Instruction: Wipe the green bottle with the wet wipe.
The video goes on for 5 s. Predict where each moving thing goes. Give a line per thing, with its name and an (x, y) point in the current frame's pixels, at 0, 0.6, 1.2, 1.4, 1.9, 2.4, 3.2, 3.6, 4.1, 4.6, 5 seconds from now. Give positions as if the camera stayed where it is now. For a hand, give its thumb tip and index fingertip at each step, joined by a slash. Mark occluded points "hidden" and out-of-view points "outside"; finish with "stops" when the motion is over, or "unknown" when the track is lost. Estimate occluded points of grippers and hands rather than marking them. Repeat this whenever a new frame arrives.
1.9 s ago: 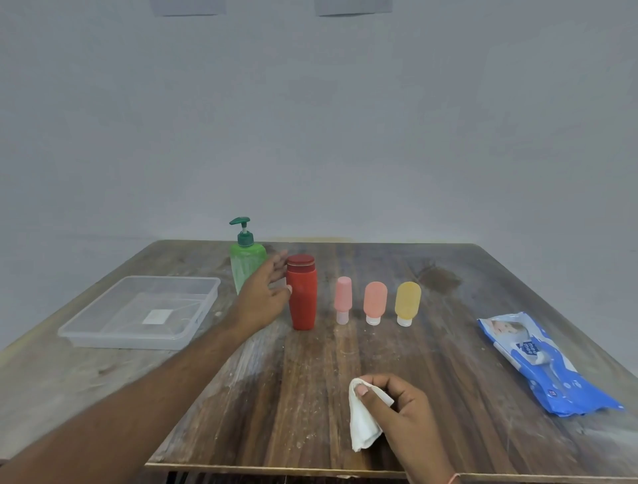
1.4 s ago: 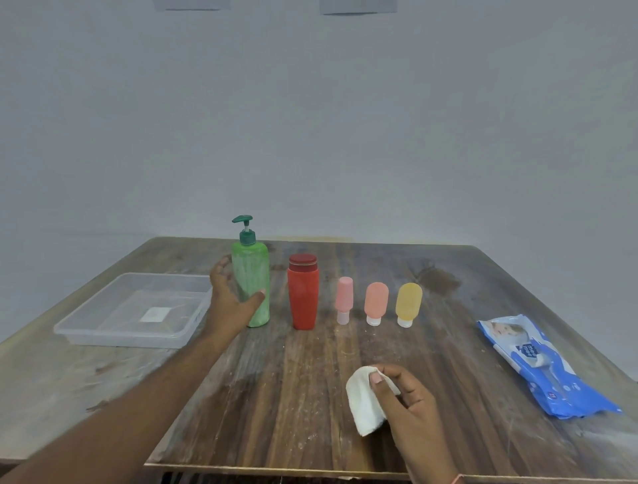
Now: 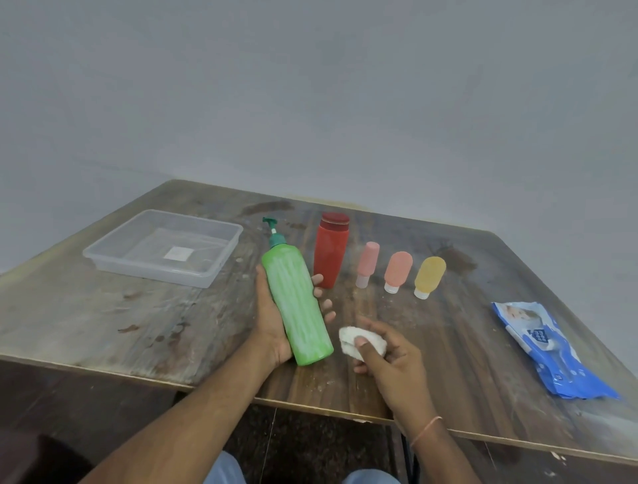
green pump bottle: (296, 300) (293, 301) (293, 301) (291, 301) (293, 303) (292, 302) (295, 306) (297, 310) stops
white wet wipe: (361, 341) (341, 344) (321, 365) (299, 359) (310, 339) (300, 357) (331, 343) (337, 337) (328, 342) (335, 329) (317, 329)
left hand: (263, 265)/(326, 280) (264, 265)/(324, 282) (262, 267)/(322, 283) (261, 267)/(321, 283) (261, 269)/(321, 286) (260, 271)/(320, 286) (262, 272)/(323, 290) (264, 274)/(326, 293) (268, 274)/(328, 295) stops
right hand: (358, 341)/(358, 323) (339, 349)/(333, 336) (315, 369)/(311, 351) (296, 366)/(296, 357) (312, 350)/(308, 338) (302, 368)/(297, 356) (325, 343)/(323, 336) (334, 339)/(330, 333) (326, 344)/(324, 337) (330, 330)/(328, 323) (313, 339)/(309, 324)

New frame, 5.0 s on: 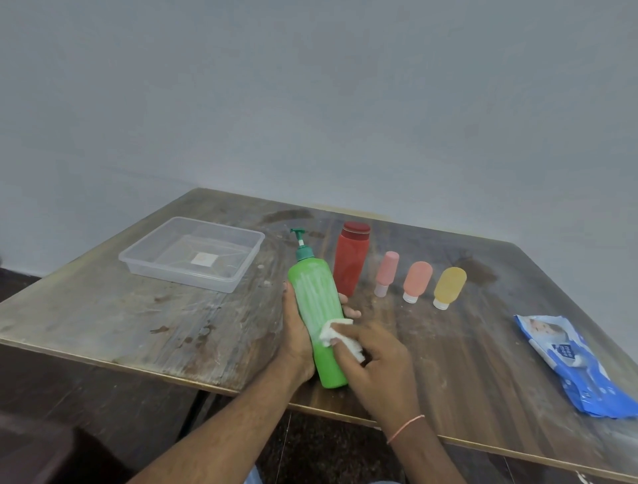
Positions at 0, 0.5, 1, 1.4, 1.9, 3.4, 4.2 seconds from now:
white wet wipe: (340, 336) (325, 345) (324, 361) (324, 355) (334, 337) (361, 327) (346, 324)
right hand: (336, 345)/(332, 331) (325, 349)/(318, 341) (319, 362)/(315, 359) (317, 353)/(317, 349) (331, 339)/(327, 333) (358, 320)/(357, 321) (344, 326)/(341, 320)

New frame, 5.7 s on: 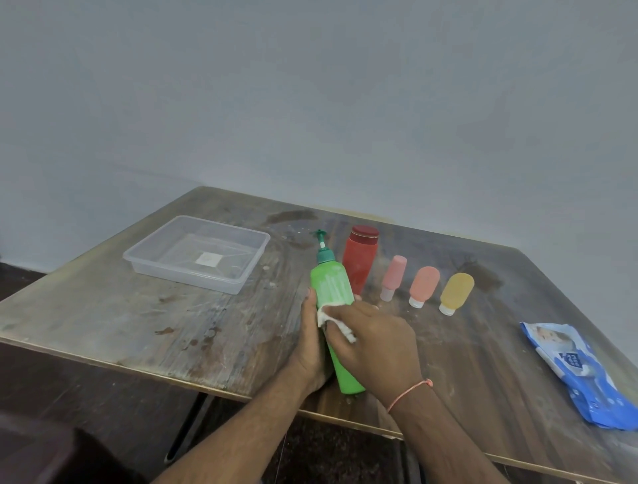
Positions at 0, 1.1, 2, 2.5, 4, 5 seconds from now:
white wet wipe: (333, 320) (344, 326) (372, 312) (367, 307) (348, 298) (349, 295)
left hand: (314, 289)/(354, 304) (312, 293)/(360, 306) (318, 288)/(361, 301) (318, 292)/(367, 307) (322, 292)/(369, 307) (318, 292)/(368, 314)
right hand: (332, 326)/(327, 314) (341, 325)/(336, 316) (368, 304)/(365, 302) (361, 300)/(362, 299) (344, 298)/(338, 289) (343, 294)/(337, 289)

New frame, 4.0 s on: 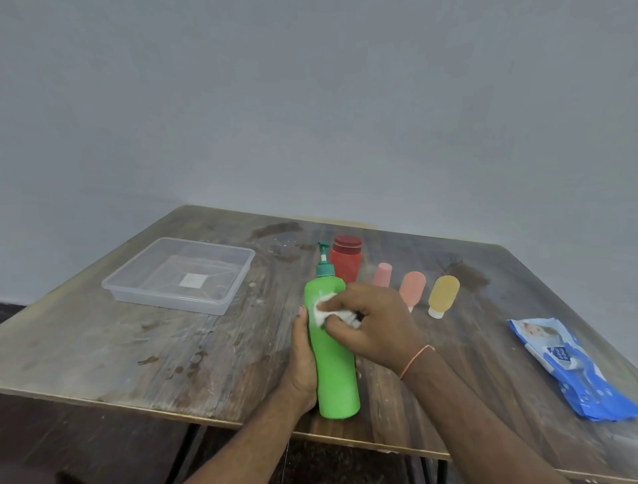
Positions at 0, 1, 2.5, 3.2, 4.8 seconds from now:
white wet wipe: (333, 312) (333, 309) (327, 409) (338, 294) (355, 358)
right hand: (329, 312)/(322, 303) (326, 308)/(321, 304) (333, 422)/(322, 415) (347, 302)/(338, 287) (364, 372)/(358, 357)

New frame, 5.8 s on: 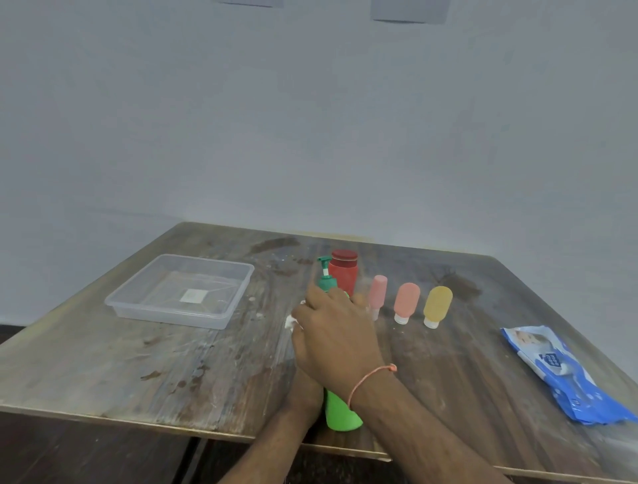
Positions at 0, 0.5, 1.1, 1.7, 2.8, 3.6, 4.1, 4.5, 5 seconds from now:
green pump bottle: (340, 352) (342, 351) (319, 345) (318, 352) stops
white wet wipe: (292, 320) (374, 347) (365, 397) (368, 383) (335, 411) (348, 403) (366, 386) (363, 381) (360, 383)
right hand: (299, 329)/(305, 331) (376, 353)/(372, 341) (365, 387)/(358, 378) (363, 379)/(360, 375) (333, 414)/(325, 411) (355, 416)/(336, 393) (359, 395)/(357, 384) (361, 385)/(359, 382) (362, 387)/(349, 376)

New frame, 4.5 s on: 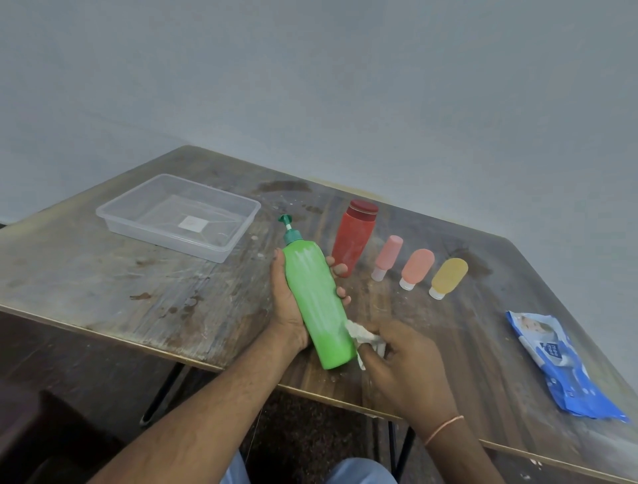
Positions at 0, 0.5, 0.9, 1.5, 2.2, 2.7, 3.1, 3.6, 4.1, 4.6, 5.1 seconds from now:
white wet wipe: (364, 339) (361, 341) (348, 353) (311, 356) (342, 351) (362, 329) (365, 324) (356, 324) (357, 316) (337, 330) (308, 346)
right hand: (361, 343)/(360, 340) (362, 345)/(350, 332) (340, 354)/(337, 344) (310, 360)/(311, 354) (333, 350)/(332, 343) (351, 329)/(361, 341) (356, 319)/(367, 335) (341, 323)/(349, 331) (345, 315)/(350, 318) (326, 332)/(331, 329) (302, 349)/(306, 344)

